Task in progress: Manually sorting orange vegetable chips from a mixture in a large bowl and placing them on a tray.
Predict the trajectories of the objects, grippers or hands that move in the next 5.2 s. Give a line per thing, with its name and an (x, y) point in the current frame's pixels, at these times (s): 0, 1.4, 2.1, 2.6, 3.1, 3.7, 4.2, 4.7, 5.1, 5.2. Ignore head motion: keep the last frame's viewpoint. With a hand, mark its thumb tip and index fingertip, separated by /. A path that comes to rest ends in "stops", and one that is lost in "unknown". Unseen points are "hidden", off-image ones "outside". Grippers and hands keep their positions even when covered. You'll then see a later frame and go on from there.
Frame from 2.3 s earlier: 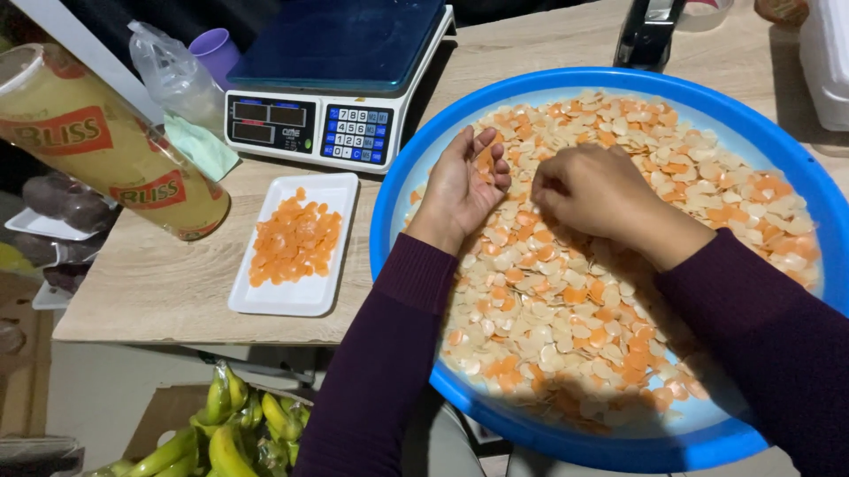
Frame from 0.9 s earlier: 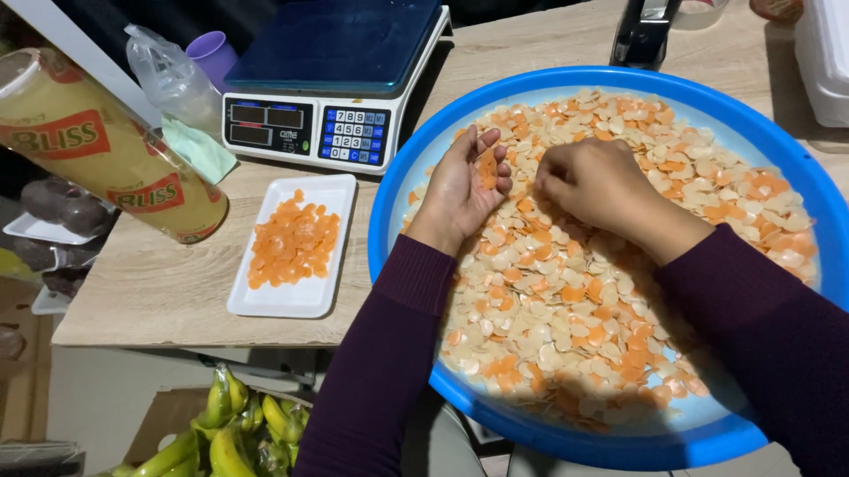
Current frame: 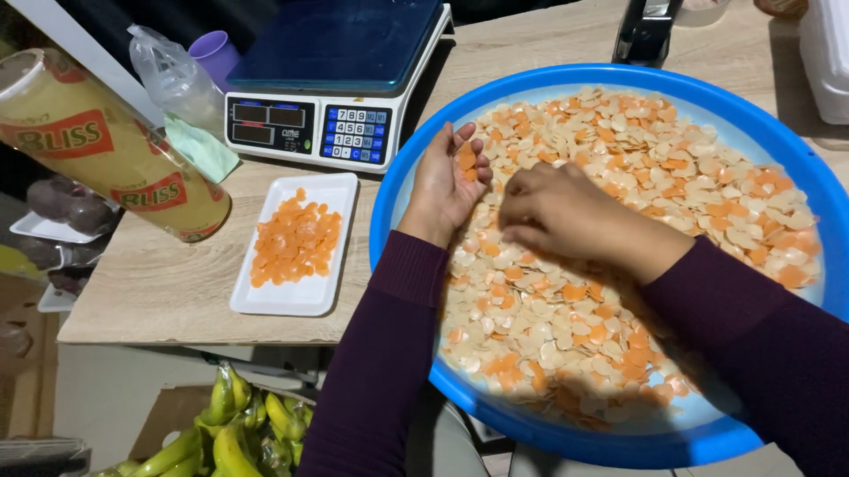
handful of orange vegetable chips: (467, 160) (512, 175) (491, 172) (486, 172) (498, 178) (457, 140) (459, 155) (475, 153) (488, 157) (490, 159)
left hand: (445, 125)/(472, 130) (489, 123)/(529, 143) (477, 123)/(507, 136) (473, 127)/(502, 137) (486, 130)/(519, 145) (443, 111)/(455, 112) (438, 132)/(451, 128) (452, 124)/(473, 120) (469, 123)/(489, 122) (469, 126)/(491, 123)
right hand: (507, 241)/(503, 229) (533, 162)/(534, 158) (549, 168)/(547, 164) (559, 191)/(560, 184) (547, 147)/(542, 144) (534, 252)/(528, 233) (561, 187)/(546, 178) (524, 207)/(526, 191) (558, 132)/(550, 137) (559, 125)/(553, 128)

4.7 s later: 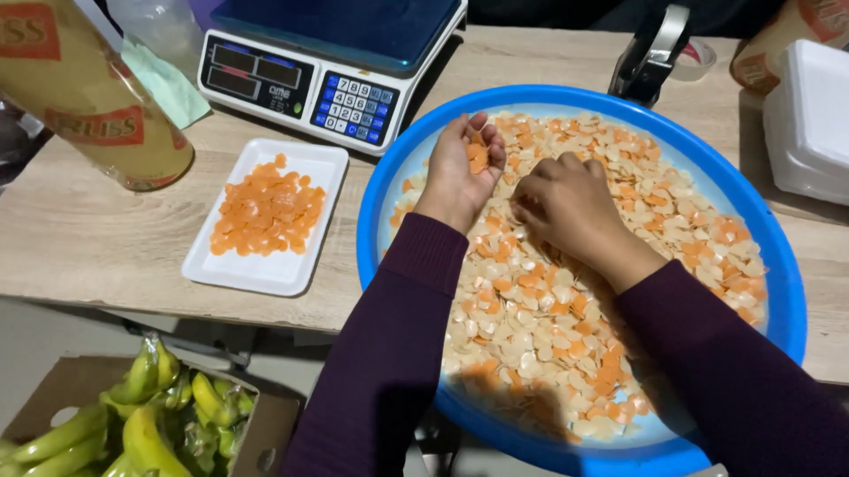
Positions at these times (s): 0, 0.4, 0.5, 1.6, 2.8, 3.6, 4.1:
handful of orange vegetable chips: (476, 154) (492, 160) (496, 162) (470, 154) (474, 155) (511, 171) (513, 170)
left hand: (459, 119)/(481, 120) (481, 122)/(501, 125) (482, 125)/(504, 127) (450, 117)/(477, 116) (453, 116)/(481, 113) (495, 125)/(526, 132) (494, 128)/(524, 132)
right hand: (518, 216)/(522, 201) (572, 149)/(565, 152) (575, 142)/(569, 144) (498, 246)/(493, 244) (563, 229)/(562, 214) (586, 155)/(578, 149) (565, 227)/(593, 219)

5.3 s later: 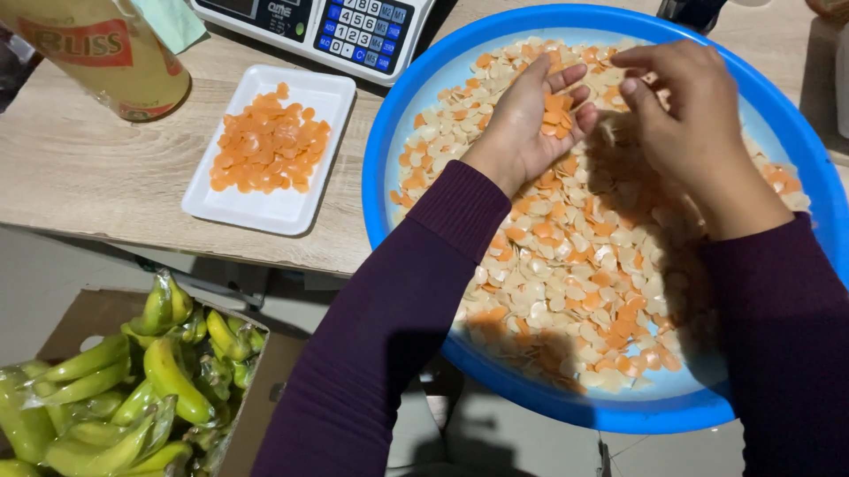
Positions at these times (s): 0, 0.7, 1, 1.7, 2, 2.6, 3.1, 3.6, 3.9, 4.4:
handful of orange vegetable chips: (557, 114) (522, 94) (529, 97) (489, 85) (506, 91) (552, 117) (553, 118) (491, 76) (500, 83) (504, 83)
left hand: (542, 57)/(584, 71) (498, 41)/(537, 48) (506, 44)/(543, 50) (449, 47)/(492, 40) (473, 46)/(515, 45) (531, 61)/(572, 70) (535, 58)/(575, 69) (460, 35)/(498, 30) (473, 40)/(509, 37) (476, 38)/(511, 36)
right hand: (624, 81)/(614, 62) (558, 178)/(555, 169) (594, 125)/(584, 128) (515, 192)/(513, 180) (558, 133)/(550, 138) (584, 104)/(570, 99) (587, 95)/(587, 76) (527, 167)/(535, 159) (520, 163)/(527, 158) (515, 177)/(515, 153)

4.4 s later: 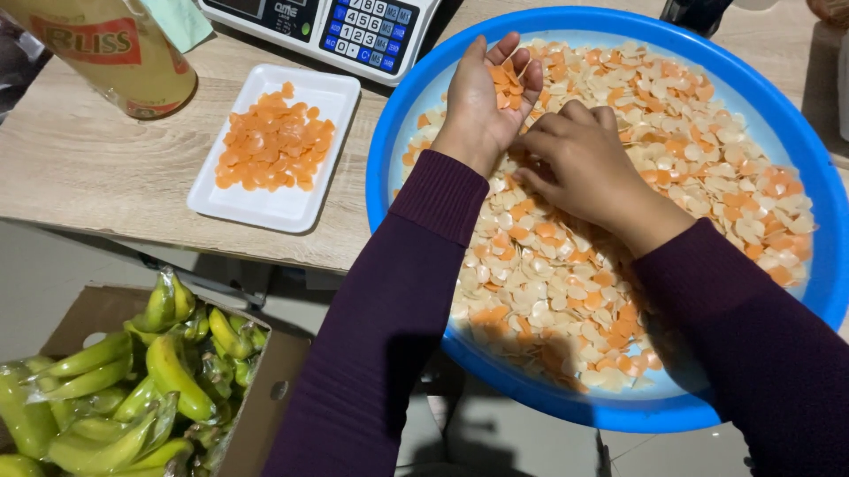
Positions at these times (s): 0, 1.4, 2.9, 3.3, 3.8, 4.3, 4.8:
handful of orange vegetable chips: (507, 85) (542, 104) (554, 115) (548, 112) (519, 95) (537, 106) (521, 98)
left hand: (480, 40)/(515, 39) (516, 59)/(554, 61) (526, 66)/(568, 70) (520, 64)/(562, 68) (485, 53)/(523, 50) (509, 57)/(550, 60) (492, 56)/(530, 54)
right hand: (517, 178)/(517, 154) (591, 64)/(577, 50) (581, 85)/(573, 77) (604, 70)/(602, 68) (569, 183)/(566, 181) (585, 103)/(593, 110) (633, 155)/(640, 153)

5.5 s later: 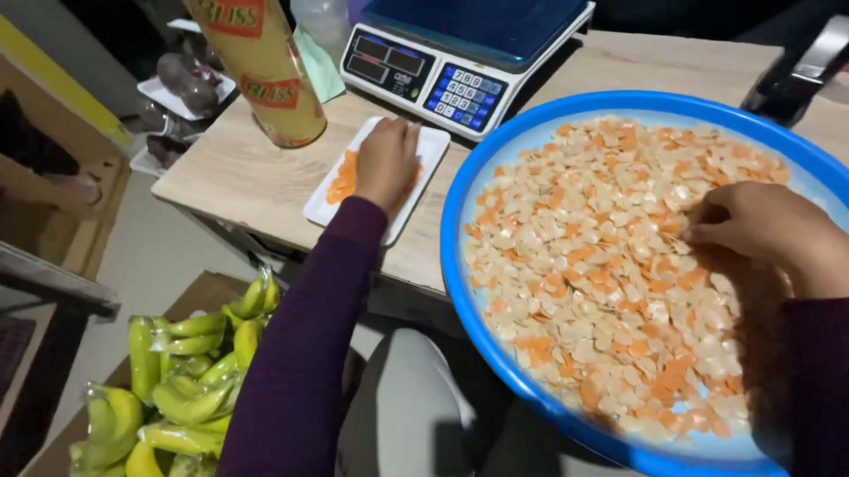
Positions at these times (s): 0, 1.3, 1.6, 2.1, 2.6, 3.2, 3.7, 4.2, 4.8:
left hand: (415, 126)/(406, 143) (543, 74)/(574, 89) (566, 85)/(580, 97) (619, 162)/(627, 155) (658, 175)/(654, 173) (646, 164)/(644, 169) (650, 169)/(650, 169) (639, 163)/(637, 162) (637, 166)/(634, 165)
right hand: (686, 234)/(702, 235) (665, 209)/(665, 184) (722, 180)/(705, 161) (675, 207)/(677, 199) (660, 173)/(654, 166) (664, 183)/(663, 175) (660, 166)/(654, 156) (639, 218)/(650, 211) (630, 214)/(638, 208)

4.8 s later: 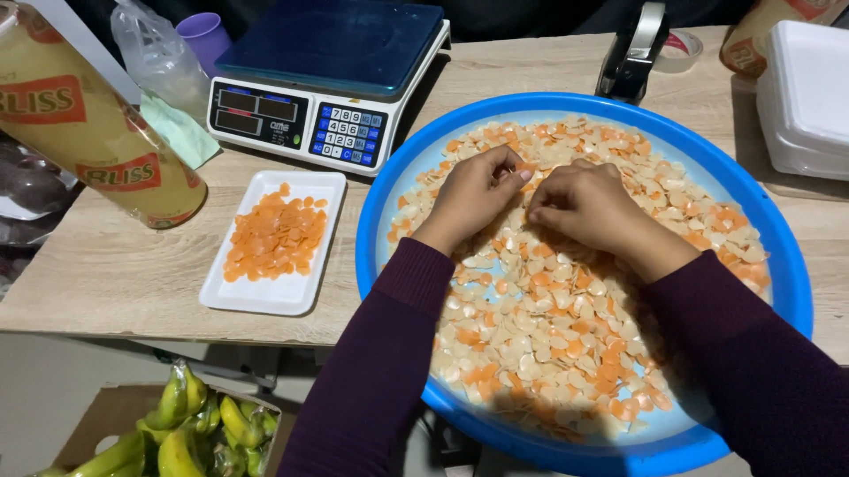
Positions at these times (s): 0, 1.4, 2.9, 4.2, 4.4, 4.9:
right hand: (531, 221)/(536, 213) (548, 160)/(541, 151) (535, 193)/(535, 190) (550, 175)/(550, 168) (550, 168)/(540, 162) (547, 168)/(535, 165)

